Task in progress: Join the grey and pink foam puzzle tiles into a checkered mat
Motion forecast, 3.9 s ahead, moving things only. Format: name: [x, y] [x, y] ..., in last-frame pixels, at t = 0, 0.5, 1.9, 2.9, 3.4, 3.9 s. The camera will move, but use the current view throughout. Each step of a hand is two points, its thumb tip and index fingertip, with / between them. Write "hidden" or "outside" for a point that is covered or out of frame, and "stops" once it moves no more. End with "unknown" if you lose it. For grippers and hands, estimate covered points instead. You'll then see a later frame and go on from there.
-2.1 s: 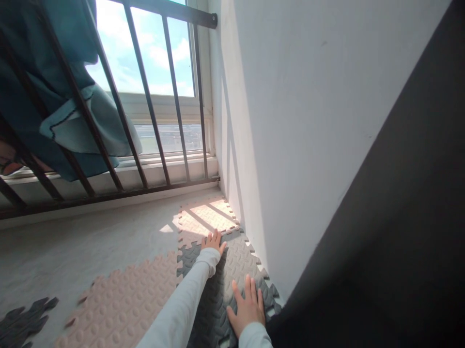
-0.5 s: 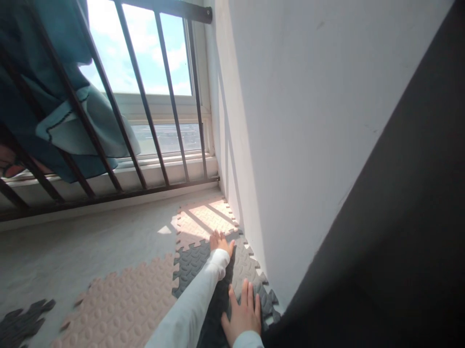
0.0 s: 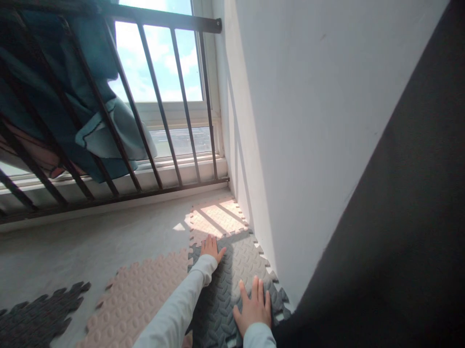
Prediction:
dark grey foam puzzle tile: [38, 319] [38, 319] [38, 319] [38, 319] [38, 319] outside
left hand: [223, 248]/[212, 238] [212, 251]/[206, 243] [243, 241]/[239, 233] [204, 256]/[197, 245] outside outside

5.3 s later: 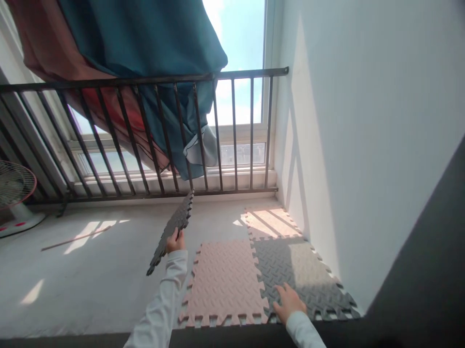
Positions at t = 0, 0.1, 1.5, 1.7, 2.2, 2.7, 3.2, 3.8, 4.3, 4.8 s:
dark grey foam puzzle tile: hidden [192, 219] [228, 223] stops
right hand: [279, 305]/[275, 288] [281, 300]/[276, 284] [271, 284]/[266, 271] [271, 283]/[266, 271] [269, 281]/[265, 270] [271, 283]/[266, 271] [273, 287]/[266, 273] stops

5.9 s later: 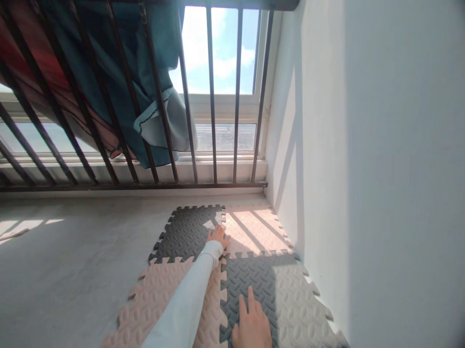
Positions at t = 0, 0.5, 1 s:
left hand: [228, 236]/[224, 227] [228, 227]/[226, 220] [228, 225]/[227, 218]
right hand: [242, 327]/[241, 297] [231, 317]/[240, 293] [226, 319]/[239, 293]

